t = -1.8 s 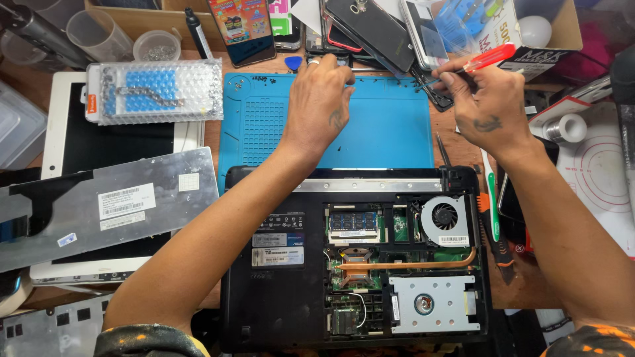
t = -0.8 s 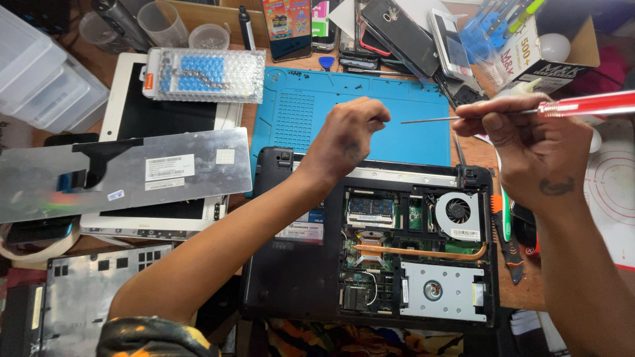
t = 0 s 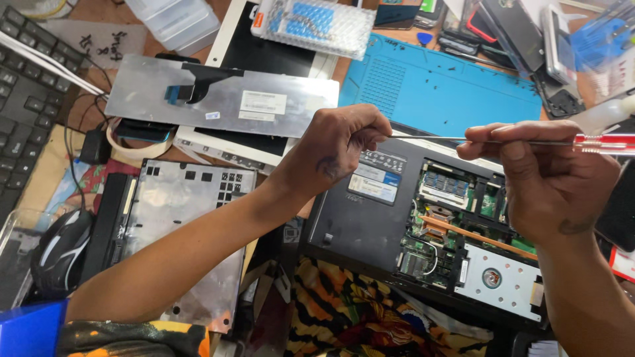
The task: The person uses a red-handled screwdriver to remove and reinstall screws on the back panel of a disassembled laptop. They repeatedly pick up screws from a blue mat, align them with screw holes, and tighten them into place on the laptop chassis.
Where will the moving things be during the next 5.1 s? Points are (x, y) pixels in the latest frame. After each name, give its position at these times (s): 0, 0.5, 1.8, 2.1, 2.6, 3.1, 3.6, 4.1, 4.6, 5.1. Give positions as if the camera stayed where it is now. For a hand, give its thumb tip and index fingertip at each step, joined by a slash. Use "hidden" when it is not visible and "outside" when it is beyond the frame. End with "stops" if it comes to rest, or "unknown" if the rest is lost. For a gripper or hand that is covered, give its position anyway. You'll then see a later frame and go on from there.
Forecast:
red-handled screwdriver: (570, 143) (529, 145) (381, 139) (368, 133) (369, 132) (365, 143) (372, 147) (354, 160) (376, 131) (364, 134)
small black screw: (392, 137) (367, 150) hidden hidden (332, 174) hidden hidden hidden hidden hidden
left hand: (364, 135)/(385, 136) (365, 147)/(367, 151) (343, 170)/(341, 166) (321, 175)/(337, 166) (312, 170)/(328, 167) (350, 173)/(344, 167) (352, 164)/(337, 175) (348, 166)/(358, 167) (343, 169)/(358, 165) (351, 167)/(355, 165)
right hand: (512, 139)/(502, 132) (474, 145)/(466, 138) (351, 160)/(368, 149) (342, 154)/(352, 145) (351, 149)/(353, 143) (336, 162)/(356, 159) (336, 169)/(358, 159) (361, 137)/(353, 119) (364, 133)/(369, 96) (357, 147)/(356, 110)

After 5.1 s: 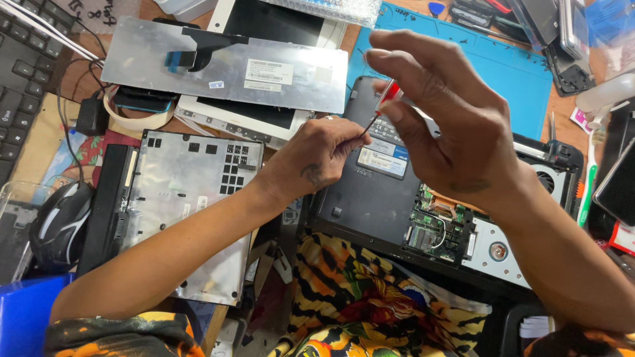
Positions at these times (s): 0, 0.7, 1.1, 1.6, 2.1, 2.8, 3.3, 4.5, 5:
red-handled screwdriver: (385, 99) (379, 111) (595, 81) (630, 58) outside (621, 97) (599, 123) (589, 155) (600, 151)
small black screw: hidden hidden hidden hidden hidden (462, 91) (444, 109) (438, 170) (437, 152)
left hand: (362, 142)/(366, 140) (332, 144)/(335, 146) (340, 154)/(345, 142) (357, 150)/(358, 144) (363, 151)/(360, 148) (438, 119)/(440, 88) (442, 117)/(439, 112) (429, 178)/(437, 173) (435, 157)/(441, 151)
right hand: (376, 114)/(379, 73) (365, 133)/(369, 82) (553, 93)/outside (609, 56)/outside (616, 55)/outside (607, 107)/(615, 95) (592, 128)/(591, 122) (494, 157)/(499, 154) (516, 144)/(524, 147)

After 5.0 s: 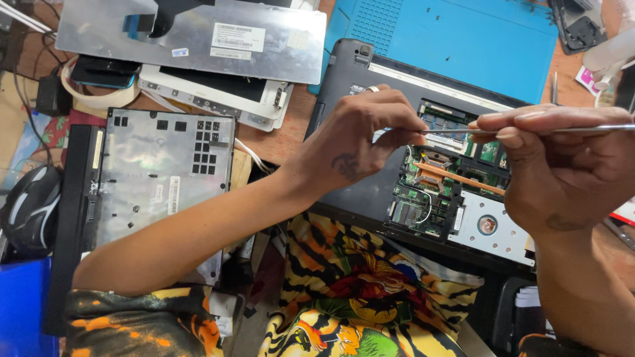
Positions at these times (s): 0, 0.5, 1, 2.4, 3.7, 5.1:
red-handled screwdriver: (605, 129) (509, 108) (473, 134) (478, 144) (449, 158) (446, 173)
small black screw: (425, 132) (412, 142) hidden hidden hidden hidden
left hand: (422, 137)/(429, 131) (387, 151)/(411, 145) (377, 185)/(408, 162) (387, 180)/(401, 166) (404, 180)/(402, 171) (414, 176)/(416, 177)
right hand: (512, 121)/(521, 125) (444, 128)/(446, 125) (430, 155)/(432, 152) (431, 158)/(431, 155) (413, 169)/(428, 169) (463, 169)/(459, 159)

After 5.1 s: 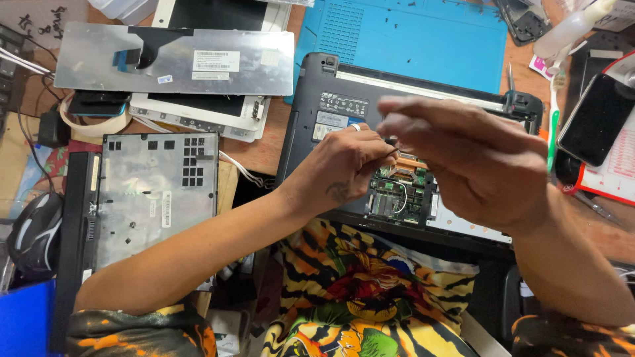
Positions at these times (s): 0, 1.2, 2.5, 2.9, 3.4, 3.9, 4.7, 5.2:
red-handled screwdriver: (394, 150) hidden outside outside outside outside (563, 1) (535, 71)
small black screw: hidden hidden hidden hidden (476, 4) (455, 13) (450, 31) (420, 106)
left hand: (382, 162)/(384, 163) (380, 162)/(386, 154) (384, 101)/(392, 98) (381, 102)/(389, 98) (405, 63)/(406, 58) (452, 31)/(447, 16) (453, 40)/(440, 39) (423, 113)/(403, 114)
right hand: (411, 145)/(400, 134) (402, 144)/(400, 122) outside outside outside outside (512, 6)/(520, 6) (474, 91)/(488, 84)

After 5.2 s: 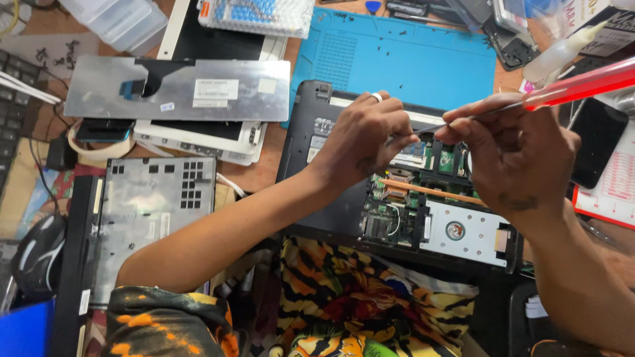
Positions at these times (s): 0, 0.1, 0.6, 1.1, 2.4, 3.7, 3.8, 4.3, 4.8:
red-handled screwdriver: (525, 103) (498, 123) (440, 159) (425, 168) (416, 173) hidden hidden (470, 149) (432, 135)
small black screw: (414, 133) (402, 153) hidden hidden hidden hidden hidden hidden hidden
left hand: (418, 139)/(398, 139) (406, 159)/(389, 157) (352, 207)/(372, 187) (344, 210)/(364, 186) (419, 187)/(438, 146) (423, 199)/(420, 190) (423, 190)/(420, 181) (278, 162)/(274, 159) (266, 181)/(271, 185)
right hand: (465, 121)/(479, 114) (445, 135)/(457, 132) (407, 177)/(407, 164) (397, 180)/(395, 170) (407, 202)/(401, 191) (401, 189)/(400, 185) (401, 186)/(397, 181) (480, 146)/(473, 143) (458, 146)/(454, 144)

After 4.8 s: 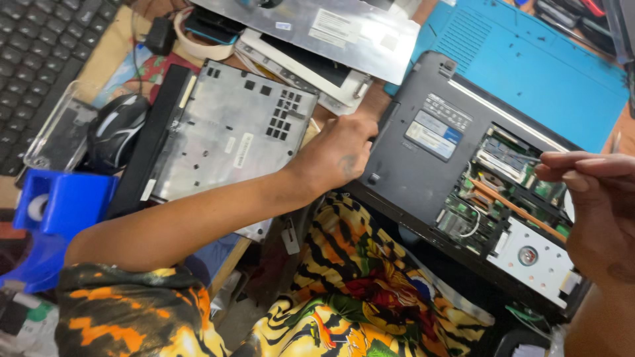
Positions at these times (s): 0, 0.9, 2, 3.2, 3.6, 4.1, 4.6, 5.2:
red-handled screwdriver: (561, 161) (614, 169) outside outside outside outside outside outside
small black screw: hidden hidden (524, 102) hidden (514, 94) hidden hidden (578, 100)
left hand: (367, 143)/(368, 149) (385, 168)/(397, 150) (503, 95)/(529, 93) (523, 97)/(526, 92) (522, 91)/(523, 86) (507, 87)/(516, 76) (536, 82)/(536, 75) (571, 103)/(588, 81)
right hand: (588, 181)/(584, 178) outside/(620, 172) outside outside outside outside outside outside

